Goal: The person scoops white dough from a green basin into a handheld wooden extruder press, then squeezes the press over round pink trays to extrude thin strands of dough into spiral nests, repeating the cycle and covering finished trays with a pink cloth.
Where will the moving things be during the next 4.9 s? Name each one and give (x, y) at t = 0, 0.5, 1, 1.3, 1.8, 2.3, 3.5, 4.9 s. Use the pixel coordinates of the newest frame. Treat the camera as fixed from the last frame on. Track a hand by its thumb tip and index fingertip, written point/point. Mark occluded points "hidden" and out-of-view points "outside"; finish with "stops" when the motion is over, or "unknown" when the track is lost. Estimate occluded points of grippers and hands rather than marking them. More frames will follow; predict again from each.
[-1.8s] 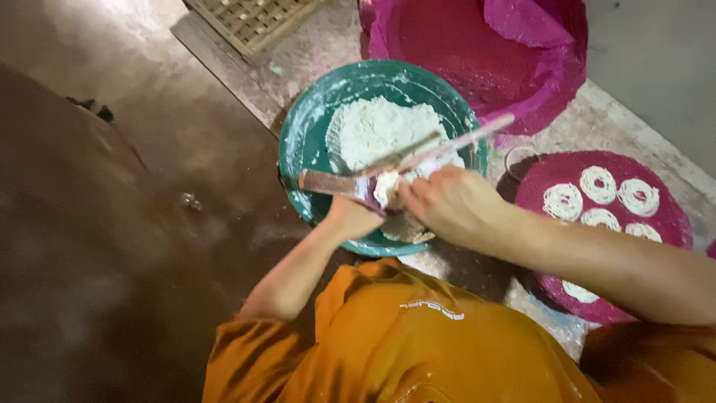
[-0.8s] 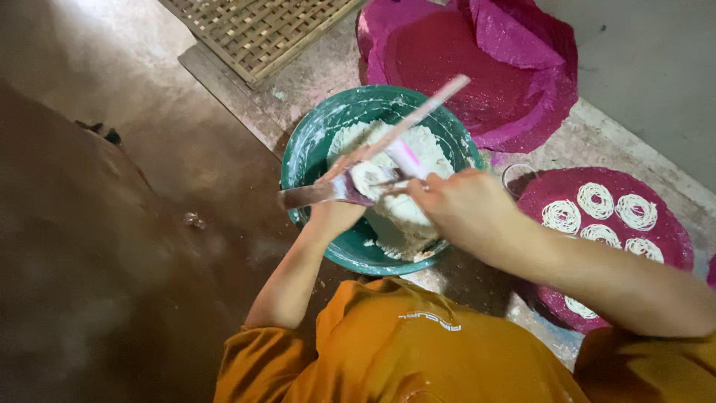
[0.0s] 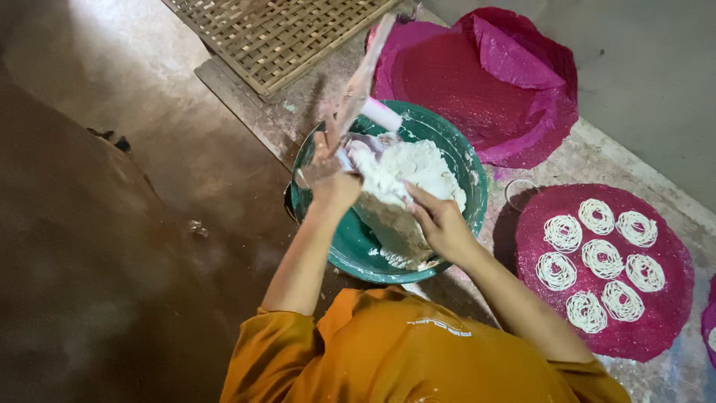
wooden extruder press: (349, 140) (523, 207) (571, 305) (644, 288) outside outside (637, 328) (708, 379)
flat wooden spatula: (401, 197) (403, 169) stops
round pink mesh cloth: (604, 269) (604, 269) (604, 269) (604, 269) (561, 254) (546, 247) (576, 251) (576, 251)
left hand: (368, 157)/(330, 119) (455, 253)/(484, 256) (543, 319)/(574, 310) (610, 299)/(616, 270) (480, 223)/(486, 216) (526, 156)/(512, 164) (603, 220)/(613, 238) (551, 307)/(575, 302)
right hand: (414, 212)/(407, 187) (582, 187)/(527, 137) (600, 345)/(648, 307) (669, 378)/(649, 296) outside outside (668, 373)/outside outside/(658, 396)

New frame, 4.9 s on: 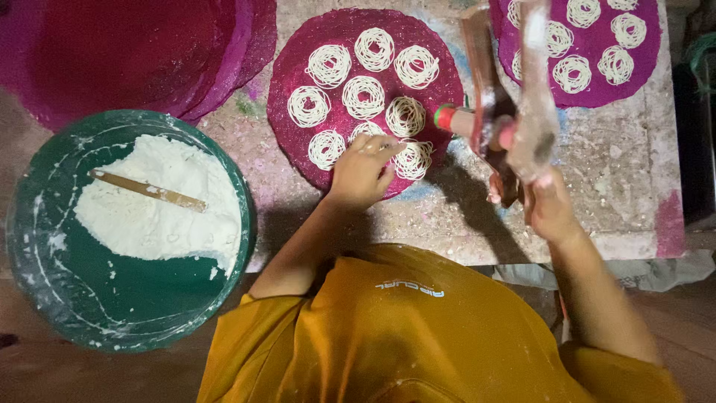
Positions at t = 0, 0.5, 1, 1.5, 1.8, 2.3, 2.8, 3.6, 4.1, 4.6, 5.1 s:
wooden extruder press: (512, 129) (558, 171) (545, 152) (438, 148) (422, 127) (419, 124) (431, 113) (534, 154) (465, 224) (455, 224) (455, 224)
round pink mesh cloth: (365, 103) (365, 103) (365, 103) (365, 103) (365, 103) (365, 103) (365, 103) (365, 103) (365, 103) (366, 109) (385, 92)
spiral dough nest: (412, 160) (410, 163) (207, 178) hidden hidden hidden hidden hidden hidden hidden hidden
left hand: (390, 168)/(403, 145) (403, 179)/(406, 152) (175, 179)/(197, 164) (319, 69)/(362, 75) (310, 65)/(340, 84) (311, 62)/(341, 82) (357, 72)/(379, 76) (292, 174)/(285, 146) (292, 156)/(279, 139) (293, 138)/(271, 116) (299, 103)/(280, 80)
right hand: (547, 177)/(498, 169) (576, 232)/(526, 202) (570, 211)/(513, 179) (487, 151)/(478, 188) (460, 144)/(473, 165) (457, 140)/(465, 159) (470, 129)/(478, 145) (537, 200)/(540, 190) (485, 240)/(509, 207) (430, 32)/(436, 42) (463, 40)/(473, 43)

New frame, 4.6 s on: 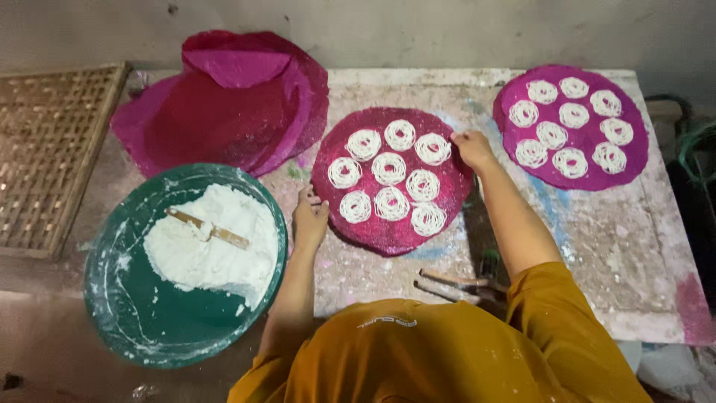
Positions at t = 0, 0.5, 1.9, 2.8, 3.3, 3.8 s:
wooden extruder press: (470, 289) (470, 289) (504, 300) (587, 210) (548, 191) (393, 193)
round pink mesh cloth: (390, 179) (408, 165) (591, 198) stops
round pink mesh cloth: (222, 118) (222, 118) (219, 124) (374, 124) (393, 165) (396, 160)
left hand: (327, 201)/(311, 182) (336, 171)/(323, 153) (265, 136)/(258, 129) (401, 172)/(416, 157) (426, 234)/(428, 211) (302, 158)/(335, 165)
right hand: (446, 126)/(452, 134) (474, 132)/(482, 135) (544, 320)/(550, 298) (535, 254)/(555, 230) (516, 253)/(517, 241) (435, 191)/(452, 228)

